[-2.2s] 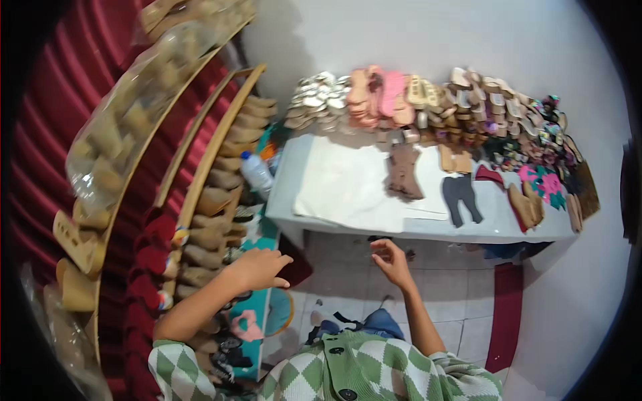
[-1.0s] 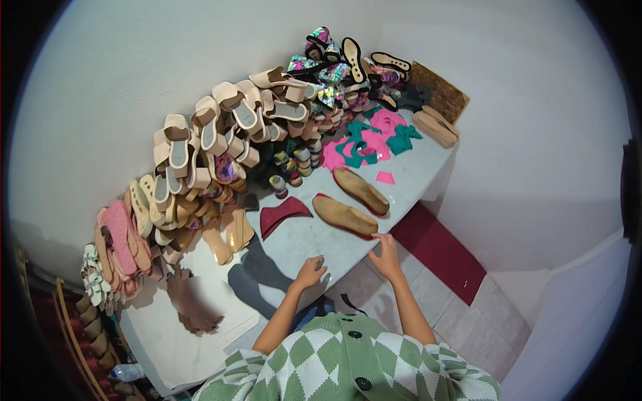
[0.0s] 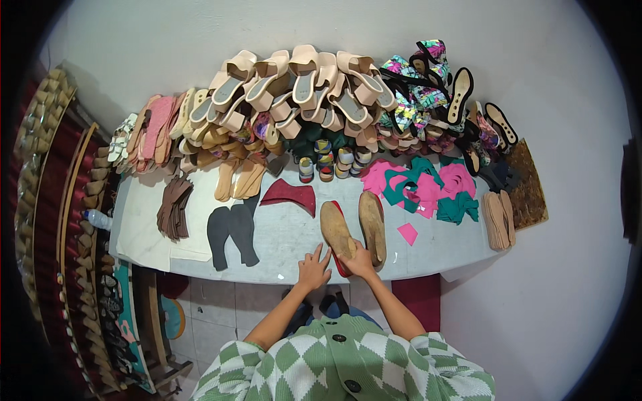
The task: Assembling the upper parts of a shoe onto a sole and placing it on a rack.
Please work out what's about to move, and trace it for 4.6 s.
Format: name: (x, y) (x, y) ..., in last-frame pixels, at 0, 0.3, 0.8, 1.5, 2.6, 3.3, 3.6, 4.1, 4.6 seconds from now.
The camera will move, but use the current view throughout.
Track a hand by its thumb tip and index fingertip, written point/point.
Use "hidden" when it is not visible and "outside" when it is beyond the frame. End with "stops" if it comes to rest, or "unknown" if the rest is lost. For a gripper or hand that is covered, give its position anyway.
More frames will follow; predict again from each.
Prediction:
wooden shoe last: (336, 232) (346, 231) (348, 229) (344, 232) (344, 232) (345, 230) (344, 230) (343, 230) (350, 238)
red insole: (338, 261) (332, 240) (334, 238) (330, 233) (329, 231) (330, 231) (329, 232) (329, 234) (326, 227)
left hand: (330, 273)/(330, 250) (328, 272)/(332, 249) (329, 253)/(332, 243) (329, 254)/(330, 240) (326, 272)/(335, 252) (328, 274)/(336, 251) (327, 275)/(336, 251) (327, 275)/(336, 251) (320, 249)/(324, 246)
right hand: (339, 256)/(352, 240) (343, 250)/(352, 238) (346, 249)/(354, 237) (341, 266)/(362, 247) (342, 265)/(361, 251) (343, 265)/(362, 251) (342, 265)/(362, 251) (343, 264)/(363, 248) (337, 269)/(349, 262)

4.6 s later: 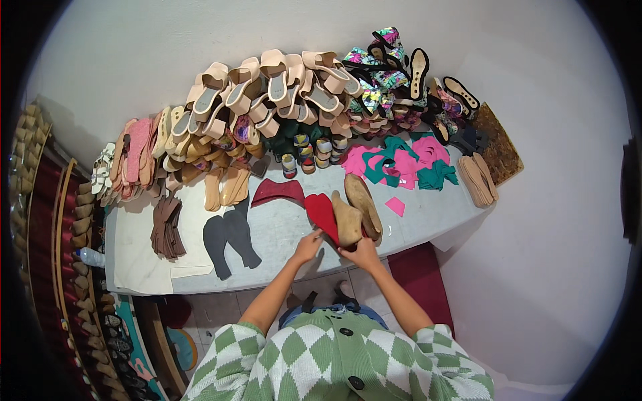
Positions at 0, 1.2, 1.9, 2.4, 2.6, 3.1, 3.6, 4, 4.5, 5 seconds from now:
wooden shoe last: (347, 221) (342, 224) (329, 227) stops
red insole: (321, 216) (313, 233) (292, 241) (286, 240) (288, 239) (283, 236) (267, 242) (271, 239) (275, 233) (278, 229)
left hand: (320, 238)/(322, 235) (307, 239)/(311, 240) (292, 247)/(291, 247) (289, 246)/(291, 247) (289, 244)/(292, 246) (278, 233)/(287, 237) (260, 230)/(266, 231) (268, 226)/(271, 227) (280, 228)/(276, 224) (281, 232)/(273, 224)
right hand: (341, 251)/(350, 243) (349, 247)/(351, 246) (342, 256)/(351, 242) (315, 265)/(319, 245) (309, 268)/(313, 243) (310, 262)/(312, 238) (306, 271)/(305, 247) (304, 274)/(309, 251) (298, 273)/(309, 254) (326, 246)/(329, 236)

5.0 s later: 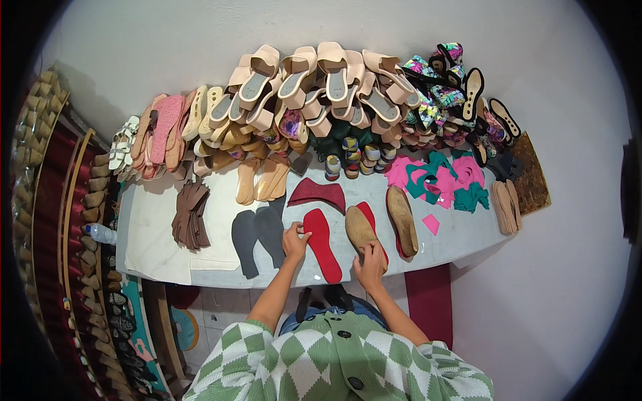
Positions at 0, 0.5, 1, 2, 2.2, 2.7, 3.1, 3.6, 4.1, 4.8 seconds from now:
wooden shoe last: (363, 237) (353, 245) (323, 247) stops
red insole: (322, 245) (322, 247) (304, 220) (301, 228) stops
dark gray sole piece: (245, 243) (245, 243) (245, 243) (244, 237) (244, 238) (245, 239) (298, 228) (270, 237) stops
left hand: (310, 236)/(303, 227) (312, 250)/(304, 229) (313, 257)/(307, 237) (259, 263)/(246, 254) (256, 263)/(239, 257) (259, 263)/(239, 259) (304, 253)/(283, 240) (281, 257)/(263, 249) (282, 259)/(266, 248) (291, 249)/(281, 240)
right hand: (359, 258)/(363, 248) (355, 260)/(367, 243) (326, 264)/(339, 242) (324, 254)/(331, 233) (325, 254)/(330, 232) (326, 253)/(331, 232) (332, 237)/(330, 232) (328, 253)/(332, 238) (333, 228)/(344, 212) (345, 205)/(350, 197)

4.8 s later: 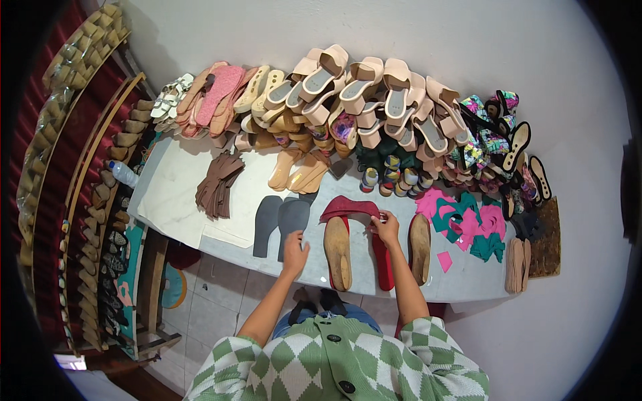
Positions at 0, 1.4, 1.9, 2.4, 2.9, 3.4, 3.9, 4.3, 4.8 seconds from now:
maroon shoe upper: (350, 209) (354, 209) (344, 221) (341, 235) (341, 235) (339, 238) stops
left hand: (308, 245)/(301, 233) (349, 257)/(327, 235) (302, 214)/(313, 214) (321, 235)/(320, 227) (320, 234)/(317, 223) (322, 243)/(317, 234) (322, 244)/(313, 233) (322, 244)/(313, 235) (322, 243)/(323, 221)
right hand: (371, 219)/(379, 212) (371, 224)/(372, 221) (371, 226)/(367, 222) (367, 241)/(365, 232) (368, 243)/(364, 229) (360, 249)/(359, 237) (360, 251)/(356, 235) (358, 247)/(352, 237) (348, 238)/(355, 240)

